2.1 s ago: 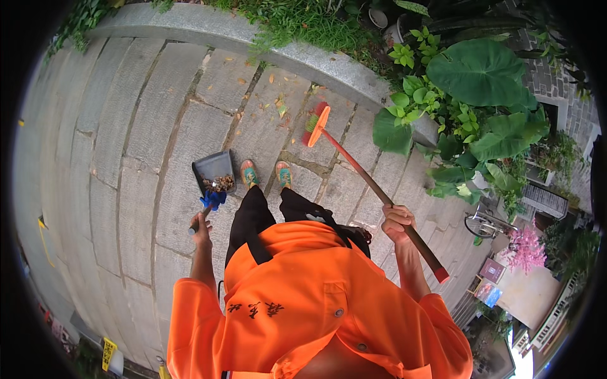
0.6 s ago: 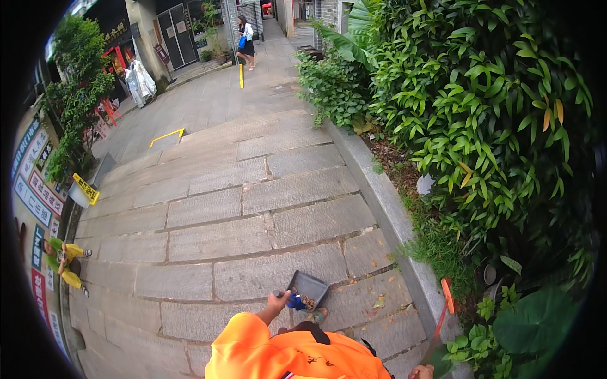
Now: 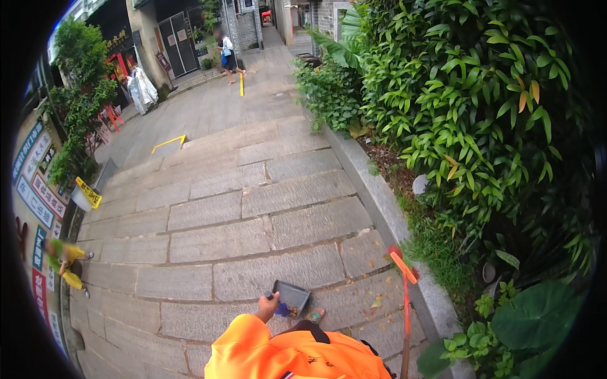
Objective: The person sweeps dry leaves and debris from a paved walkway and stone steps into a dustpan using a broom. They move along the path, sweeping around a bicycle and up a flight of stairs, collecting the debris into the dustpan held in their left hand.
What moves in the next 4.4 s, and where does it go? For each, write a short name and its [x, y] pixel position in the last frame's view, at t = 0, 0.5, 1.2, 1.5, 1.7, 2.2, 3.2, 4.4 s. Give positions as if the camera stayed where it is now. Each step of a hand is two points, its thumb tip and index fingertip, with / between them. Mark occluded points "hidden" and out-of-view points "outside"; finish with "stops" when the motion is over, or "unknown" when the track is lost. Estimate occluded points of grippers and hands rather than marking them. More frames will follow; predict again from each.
orange broom with long handle: [407, 311] [364, 308] [386, 310] [384, 302] [350, 267] [317, 226] [375, 240] [389, 295]
gray dustpan with blue handle joint: [289, 300] [285, 303] [265, 333] [262, 321] [263, 304] [267, 250] [288, 247] [290, 251]
left hand: [278, 292]/[277, 299] [258, 306]/[257, 311] [228, 339]/[232, 344] [231, 322]/[233, 326] [234, 307]/[236, 310] [230, 272]/[233, 276] [243, 255]/[245, 260] [257, 253]/[258, 258]
right hand: outside [387, 343]/[389, 344] [419, 323]/[415, 324] [400, 336]/[400, 336] [374, 310]/[373, 309] [336, 256]/[337, 251] [392, 273]/[392, 262] [399, 350]/[404, 338]

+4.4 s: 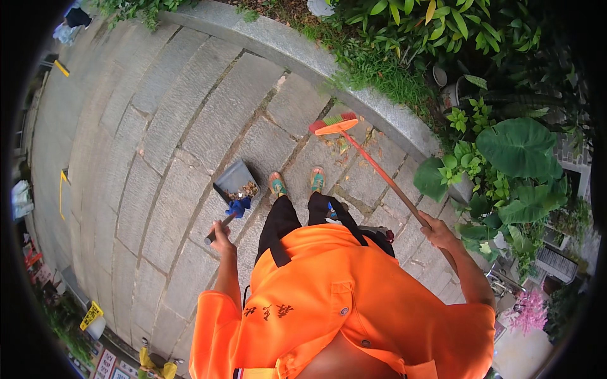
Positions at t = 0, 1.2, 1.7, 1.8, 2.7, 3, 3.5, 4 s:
orange broom with long handle: [377, 169] [374, 181] [385, 168] [380, 162] [419, 190] [417, 204] [404, 212] [397, 229]
gray dustpan with blue handle joint: [237, 185] [288, 249] [296, 235] [298, 231] [321, 175] [330, 143] [345, 124] [363, 141]
bunch of dry leaves: [345, 147] [345, 147] [345, 147] [345, 147] [345, 147] [364, 157] [377, 159] [349, 139]
left hand: [215, 222]/[220, 223] [270, 284]/[273, 284] [273, 280]/[278, 278] [269, 279]/[274, 277] [276, 200]/[276, 203] [286, 159]/[286, 162] [310, 125]/[306, 127] [340, 131]/[336, 129]
right hand: [423, 230]/[419, 212] [426, 204]/[418, 193] [431, 198]/[425, 187] [419, 191]/[413, 179] [433, 235]/[432, 223] [428, 260]/[427, 249] [396, 252]/[398, 244] [375, 264]/[379, 257]

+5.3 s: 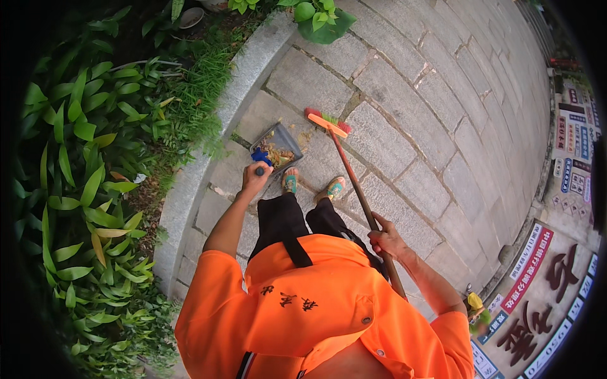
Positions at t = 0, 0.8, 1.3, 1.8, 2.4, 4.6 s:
orange broom with long handle: [354, 180] [334, 180] [383, 165] [339, 199] [329, 205] [348, 282]
gray dustpan with blue handle joint: [276, 149] [277, 153] [278, 153] [277, 158] [264, 161] [260, 247]
bunch of dry leaves: [278, 153] [278, 153] [278, 153] [278, 153] [266, 168] [260, 224]
left hand: [272, 169]/[267, 170] [265, 173]/[263, 177] [263, 177]/[260, 179] [262, 181]/[260, 182] [249, 186]/[247, 189] [243, 259]/[242, 263]
right hand: [373, 237]/[374, 215] [375, 237]/[366, 213] [395, 215]/[397, 192] [391, 273]/[386, 250] [378, 260]/[370, 238] [358, 317]/[361, 301]

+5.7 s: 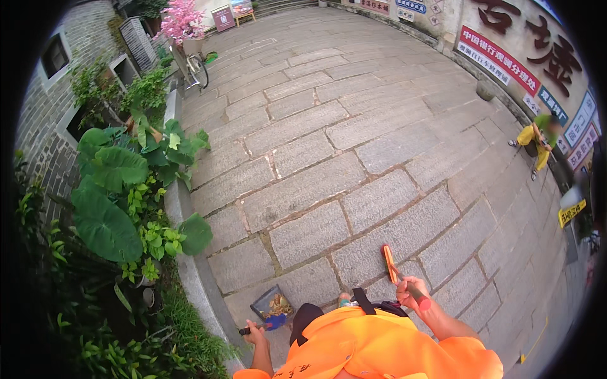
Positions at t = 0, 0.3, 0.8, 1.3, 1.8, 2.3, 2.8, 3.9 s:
orange broom with long handle: [398, 276] [390, 263] [365, 234] [342, 167] [323, 107] [331, 95] [331, 52] [280, 29]
gray dustpan with blue handle joint: [273, 306] [264, 278] [255, 189] [256, 139] [261, 107] [264, 77] [266, 60] [258, 46]
bunch of dry leaves: [279, 305] [272, 285] [264, 210] [256, 164] [262, 127] [267, 102] [267, 85] [260, 66]
left hand: [246, 319]/[251, 324] [236, 287]/[242, 293] [223, 203]/[227, 209] [250, 126]/[251, 134] [249, 100]/[250, 106] [245, 79]/[247, 82] [250, 61]/[252, 63] [253, 47]/[253, 48]
right hand: [405, 278]/[401, 283] [390, 258]/[390, 260] [363, 233]/[362, 231] [345, 164]/[344, 164] [324, 105]/[323, 105] [334, 95]/[331, 94] [329, 53]/[328, 53] [287, 25]/[288, 28]

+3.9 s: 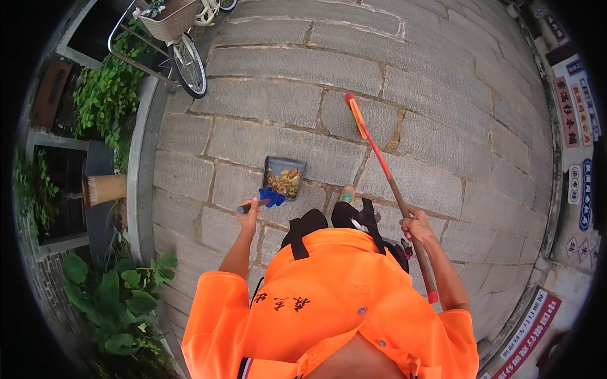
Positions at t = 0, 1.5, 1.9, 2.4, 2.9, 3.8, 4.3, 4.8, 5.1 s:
orange broom with long handle: [388, 174] [376, 14] outside outside outside outside outside outside outside
gray dustpan with blue handle joint: [283, 179] [275, 51] [283, 13] outside outside outside outside outside outside
bunch of dry leaves: [284, 181] [277, 52] [286, 13] outside outside outside outside outside outside
left hand: [256, 199]/[257, 203] [253, 66]/[256, 71] [266, 19]/[267, 24] outside outside outside outside outside outside
right hand: [403, 222]/[402, 211] [401, 35]/[400, 35] outside outside outside outside outside outside outside

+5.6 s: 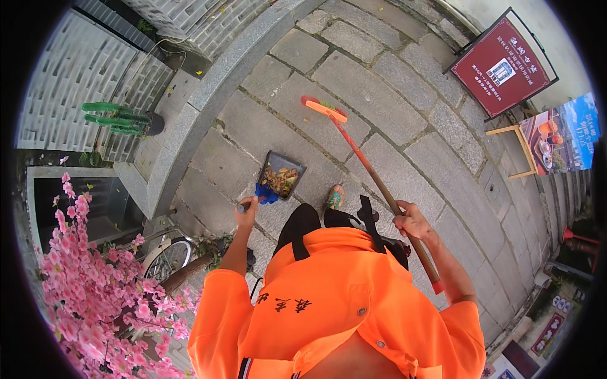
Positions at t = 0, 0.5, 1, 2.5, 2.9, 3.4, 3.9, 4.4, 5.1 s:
orange broom with long handle: [366, 165] [338, 124] [339, 63] outside outside outside outside outside outside
gray dustpan with blue handle joint: [281, 176] [285, 135] [287, 108] outside outside outside outside [322, 5] outside
bunch of dry leaves: [280, 179] [285, 137] [287, 109] outside outside outside outside [324, 5] outside
left hand: [255, 198]/[254, 201] [266, 155]/[264, 158] [262, 121]/[261, 125] outside outside outside [354, 1]/[354, 5] [318, 12]/[322, 16] outside
right hand: [396, 221]/[391, 207] [374, 157]/[373, 153] [397, 96]/[387, 96] outside outside outside outside outside outside

